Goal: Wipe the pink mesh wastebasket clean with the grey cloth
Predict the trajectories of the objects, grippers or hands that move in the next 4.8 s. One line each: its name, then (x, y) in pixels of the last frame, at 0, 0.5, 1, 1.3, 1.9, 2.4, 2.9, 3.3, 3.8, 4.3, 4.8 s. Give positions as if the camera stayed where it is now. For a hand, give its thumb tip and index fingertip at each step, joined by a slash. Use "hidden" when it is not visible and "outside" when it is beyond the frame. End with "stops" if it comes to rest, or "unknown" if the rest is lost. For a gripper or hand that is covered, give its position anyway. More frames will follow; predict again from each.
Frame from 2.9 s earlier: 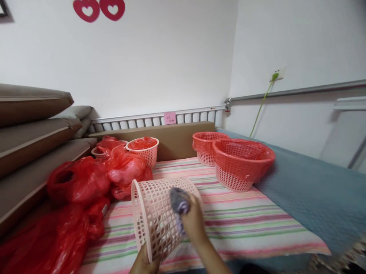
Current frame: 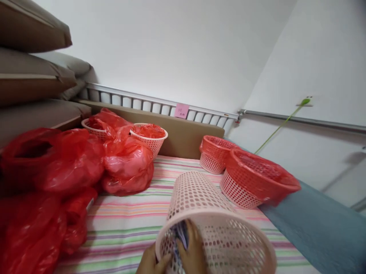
pink mesh wastebasket: (207, 227) (192, 211) (187, 215) (186, 213) (186, 209) (180, 207) (181, 203) (179, 205) (175, 203) (178, 202) (180, 203)
grey cloth: (180, 236) (172, 243) (165, 251) (167, 221) (184, 204) (165, 232) (163, 236) (161, 240) (177, 203) (160, 213) (165, 207)
left hand: (169, 245)/(169, 238) (156, 231)/(161, 222) (155, 227)/(160, 227) (152, 224)/(155, 226) (159, 228)/(159, 225) (146, 222)/(150, 223) (154, 224)/(156, 225) (152, 224)/(155, 225) (145, 219)/(147, 221) (151, 227)/(153, 220) (151, 227)/(153, 217)

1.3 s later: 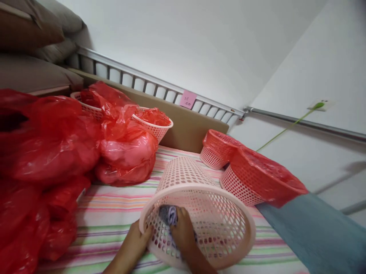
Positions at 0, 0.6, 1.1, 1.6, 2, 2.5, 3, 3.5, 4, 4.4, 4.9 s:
pink mesh wastebasket: (193, 212) (192, 206) (187, 205) (187, 200) (187, 202) (182, 199) (183, 198) (187, 200) (183, 199) (185, 202) (186, 200)
grey cloth: (169, 216) (187, 199) (166, 227) (163, 232) (162, 236) (179, 197) (161, 207) (166, 201) (163, 219) (160, 238) (160, 215)
left hand: (156, 222)/(157, 222) (162, 225)/(159, 220) (149, 219)/(152, 219) (157, 221)/(157, 220) (156, 222)/(157, 221) (147, 216)/(149, 218) (153, 224)/(155, 215) (154, 225)/(155, 212) (152, 219)/(153, 212) (154, 222)/(155, 212) (156, 222)/(155, 212)
right hand: (177, 222)/(172, 206) (171, 188)/(171, 184) (177, 232)/(169, 215) unknown

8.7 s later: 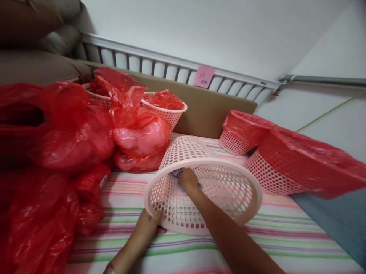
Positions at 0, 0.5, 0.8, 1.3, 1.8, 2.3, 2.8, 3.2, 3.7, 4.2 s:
grey cloth: (178, 174) (173, 203) (177, 175) (175, 173) (175, 193) (192, 178) (173, 240) (178, 180) (176, 173) (177, 206)
left hand: (165, 209)/(164, 207) (167, 209)/(165, 206) (169, 209)/(167, 210) (159, 204)/(158, 202) (170, 212)/(168, 209) (167, 207)/(165, 204) (164, 205)/(163, 202) (168, 205)/(167, 209) (160, 202)/(160, 206) (163, 204)/(163, 206)
right hand: (182, 176)/(181, 172) (182, 211)/(179, 199) (180, 171)/(180, 167) (179, 176)/(178, 173) (181, 197)/(180, 188) (179, 166)/(178, 162) (185, 240)/(176, 222) (179, 171)/(180, 168) (180, 173)/(178, 169) (182, 218)/(177, 205)

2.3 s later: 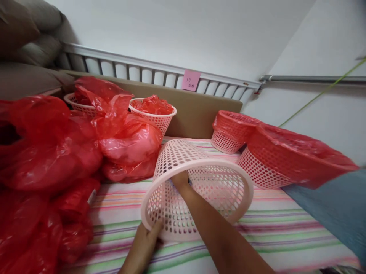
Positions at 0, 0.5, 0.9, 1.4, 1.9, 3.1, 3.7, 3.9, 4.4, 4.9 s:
pink mesh wastebasket: (192, 191) (190, 193) (195, 191) (191, 191) (190, 192) (187, 192) (191, 190) (190, 191) (201, 201) (201, 197)
grey cloth: (188, 181) (172, 251) (174, 185) (172, 178) (174, 213) (181, 222) (171, 183) (169, 182) (185, 223) (192, 186)
left hand: (164, 215)/(163, 212) (160, 214)/(159, 210) (164, 213)/(165, 217) (156, 211)/(156, 215) (159, 213)/(160, 215) (156, 211)/(158, 213) (165, 215)/(164, 215) (167, 217)/(168, 220) (168, 224)/(165, 214) (172, 223)/(168, 213)
right hand: (174, 170)/(174, 166) (185, 249)/(175, 231) (174, 175)/(175, 172) (176, 178)/(174, 173) (181, 225)/(175, 211) (187, 235)/(179, 219) (171, 169)/(170, 163) (173, 185)/(172, 178) (195, 232)/(186, 216) (178, 172)/(175, 168)

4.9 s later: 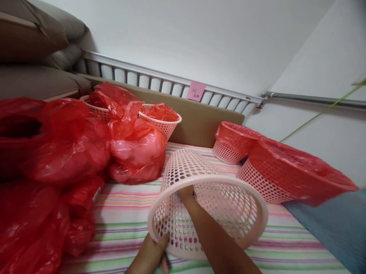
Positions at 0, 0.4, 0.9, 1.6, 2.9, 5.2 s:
pink mesh wastebasket: (201, 205) (199, 205) (196, 203) (194, 203) (188, 199) (191, 217)
grey cloth: (192, 193) (174, 229) (173, 198) (171, 223) (166, 235) outside
left hand: (172, 229)/(167, 220) (172, 228)/(168, 223) (166, 223)/(162, 218) (169, 225)/(163, 218) (163, 225)/(161, 220) (165, 264)/(164, 268)
right hand: (179, 178)/(176, 174) (185, 236)/(178, 219) (176, 201)/(176, 194) (181, 231)/(176, 217) (179, 242)/(173, 226) outside

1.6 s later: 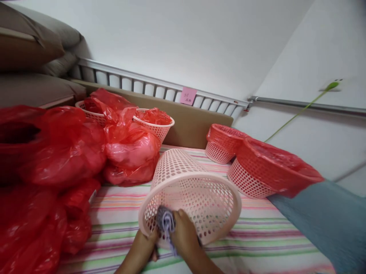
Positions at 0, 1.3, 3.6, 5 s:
pink mesh wastebasket: (186, 200) (181, 197) (183, 213) (177, 211)
grey cloth: (166, 221) (161, 232) outside (160, 216)
left hand: (163, 221)/(159, 216) (158, 222)/(156, 219) (160, 258)/(159, 263) (156, 257)/outside
right hand: (175, 228)/(171, 215) (173, 237)/(168, 223) outside (158, 201)/(156, 193)

